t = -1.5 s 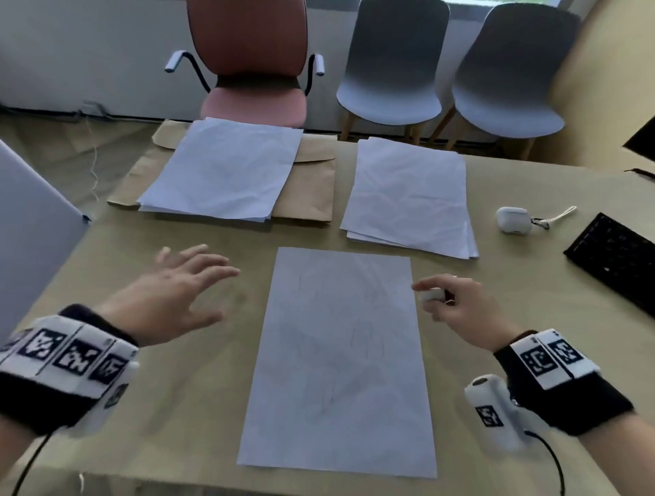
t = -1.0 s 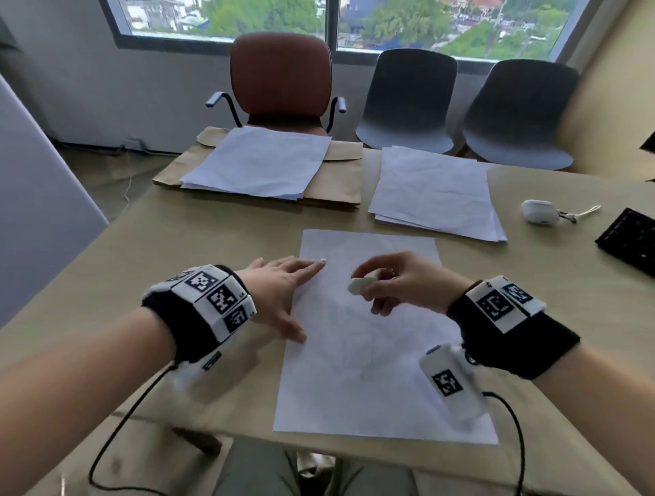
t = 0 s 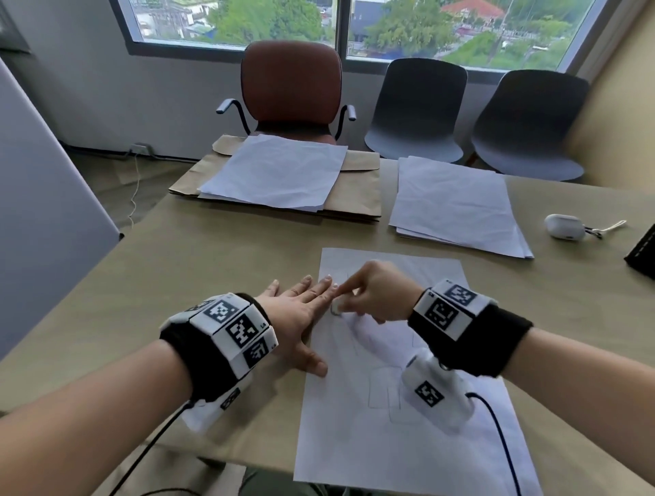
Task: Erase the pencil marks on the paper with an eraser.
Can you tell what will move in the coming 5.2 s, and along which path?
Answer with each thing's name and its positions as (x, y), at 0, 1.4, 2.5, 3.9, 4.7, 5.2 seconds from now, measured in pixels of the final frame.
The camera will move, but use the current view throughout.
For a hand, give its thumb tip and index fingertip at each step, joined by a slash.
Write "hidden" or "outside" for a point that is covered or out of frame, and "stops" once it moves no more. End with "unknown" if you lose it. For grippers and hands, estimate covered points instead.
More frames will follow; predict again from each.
small white eraser: (337, 307) (344, 345) (348, 348) (356, 324) (360, 318) (366, 352)
left hand: (327, 372)/(339, 282) (329, 379)/(340, 276) (338, 370)/(347, 271) stops
right hand: (334, 304)/(328, 300) (340, 343)/(331, 341) (341, 343)/(347, 353) (349, 322)/(346, 328) (354, 319)/(347, 316) (364, 358)/(348, 355)

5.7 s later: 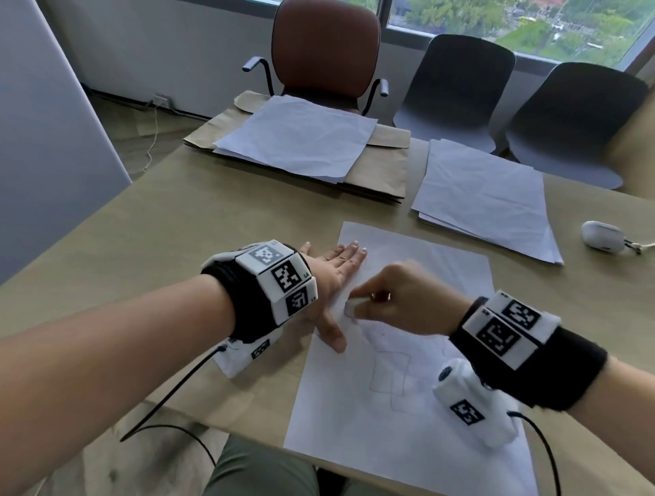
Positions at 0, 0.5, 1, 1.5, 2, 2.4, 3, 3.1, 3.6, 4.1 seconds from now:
small white eraser: (354, 308) (379, 289) (392, 328) (389, 298) (362, 303) (362, 298) (346, 332) (356, 318) (368, 292) (352, 330)
white paper sheet with pencil marks: (412, 348) (412, 348) (408, 349) (369, 344) (370, 347) (369, 339) (373, 341) (377, 328) stops
left hand: (342, 349)/(360, 246) (342, 347)/(378, 262) (335, 345)/(393, 274) (307, 327)/(383, 268) (305, 327)/(381, 269) (308, 322)/(379, 263) (325, 355)/(379, 263) (324, 356)/(378, 263) (328, 356)/(380, 261) (329, 353)/(378, 260)
right hand: (345, 305)/(342, 307) (373, 286)/(362, 283) (389, 328)/(372, 321) (386, 295)/(379, 295) (357, 298)/(352, 297) (359, 295)/(369, 316) (342, 332)/(343, 342) (350, 314)/(344, 317) (362, 286)/(361, 292) (344, 331)/(346, 339)

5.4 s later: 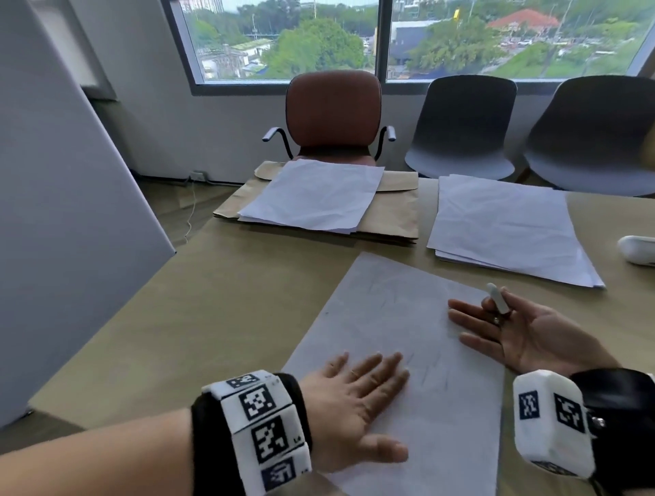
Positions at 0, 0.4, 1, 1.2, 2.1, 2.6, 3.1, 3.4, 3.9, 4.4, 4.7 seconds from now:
small white eraser: (497, 299) (499, 299) (498, 300) (497, 301) (400, 333) (356, 332) (347, 364) (369, 345) (367, 399) (365, 426) (365, 416)
white paper sheet with pencil marks: (404, 373) (404, 373) (404, 373) (404, 373) (404, 373) (404, 373) (404, 373) (391, 378) (397, 385) stops
left hand: (422, 454)/(408, 360) (428, 377)/(424, 312) (406, 391)/(417, 330) (346, 345)/(304, 303) (325, 381)/(360, 291) (327, 392)/(360, 291) (329, 393)/(359, 292) (339, 395)/(355, 292) (347, 433)/(376, 322) (339, 447)/(376, 323) (339, 447)/(376, 322)
right hand: (499, 298)/(447, 307) (517, 296)/(494, 309) (518, 303)/(489, 308) (515, 302)/(489, 310) (391, 335)/(397, 342) (346, 329)/(348, 330) (336, 362)/(342, 369) (356, 344)/(360, 345) (360, 395)/(383, 414) (353, 422)/(359, 430) (357, 412)/(373, 427)

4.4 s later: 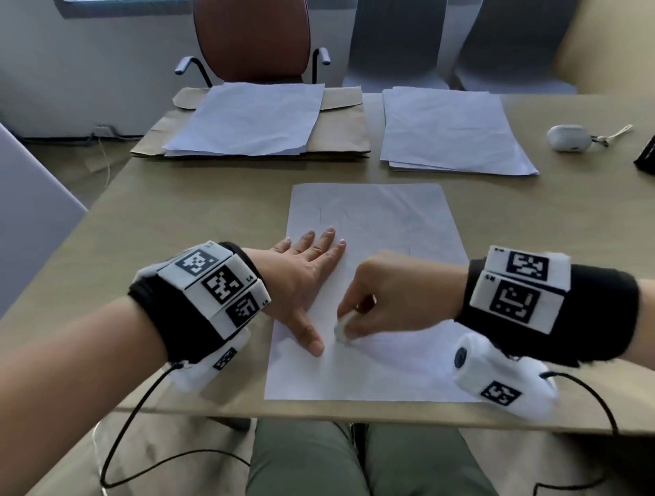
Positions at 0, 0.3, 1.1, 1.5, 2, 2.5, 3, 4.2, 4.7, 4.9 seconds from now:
small white eraser: (345, 327) (344, 318) (336, 330) (338, 331) (352, 310) (360, 274) (360, 270) (364, 319) (371, 280) (361, 330)
left hand: (323, 354)/(340, 239) (323, 354)/(340, 238) (321, 354)/(342, 237) (322, 354)/(341, 236) (323, 352)/(340, 236) (323, 349)/(339, 234) (329, 352)/(345, 238) (347, 350)/(359, 238) stops
right hand: (333, 325)/(339, 332) (336, 316)/(353, 326) (329, 329)/(337, 334) (333, 326)/(335, 337) (345, 305)/(355, 312) (352, 271)/(352, 272) (353, 261)/(370, 273) (359, 320)/(372, 325) (365, 276)/(393, 279) (361, 328)/(382, 334)

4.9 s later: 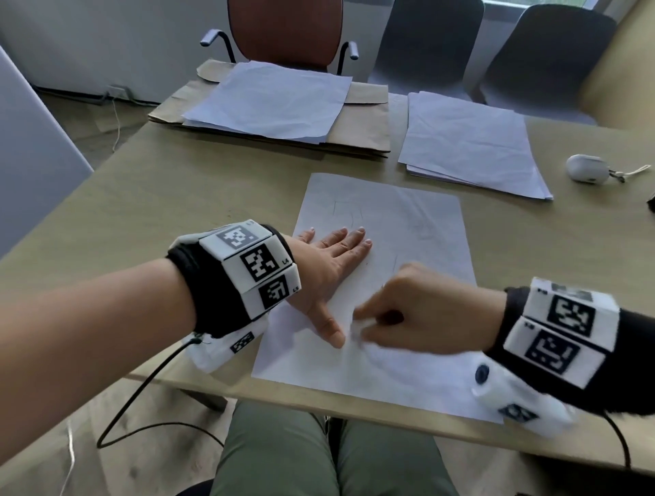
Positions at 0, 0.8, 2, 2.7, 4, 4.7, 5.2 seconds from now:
small white eraser: (359, 327) (369, 326) (361, 321) (366, 328) (374, 330) (373, 329) (393, 284)
left hand: (341, 344)/(366, 236) (342, 343)/(365, 235) (343, 342)/(366, 234) (335, 353)/(373, 242) (335, 352)/(373, 241) (336, 352)/(374, 241) (362, 343)/(387, 246)
right hand: (360, 325)/(380, 335) (361, 327)/(373, 336) (356, 321)/(380, 332) (359, 327)/(385, 341) (370, 330)/(365, 338) (368, 319)/(380, 335) (388, 276)/(415, 296)

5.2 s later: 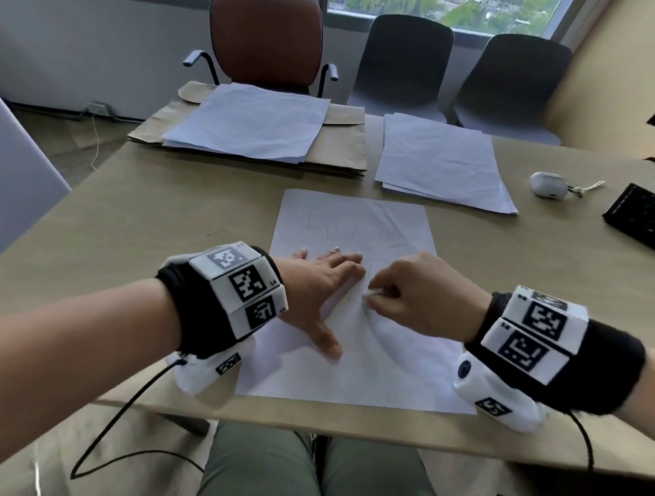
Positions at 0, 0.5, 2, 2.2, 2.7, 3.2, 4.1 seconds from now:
small white eraser: (369, 299) (351, 314) (386, 297) (371, 348) (386, 299) (371, 327) (367, 327)
left hand: (341, 358)/(364, 262) (338, 359)/(366, 258) (340, 370)/(380, 272) (338, 371)/(380, 273) (339, 370)/(379, 272) (339, 369)/(377, 270) (341, 367)/(376, 267)
right hand: (364, 292)/(390, 310) (352, 311)/(383, 322) (382, 290)/(398, 305) (364, 344)/(399, 357) (377, 295)/(388, 307) (364, 323)/(387, 337) (364, 328)/(393, 341)

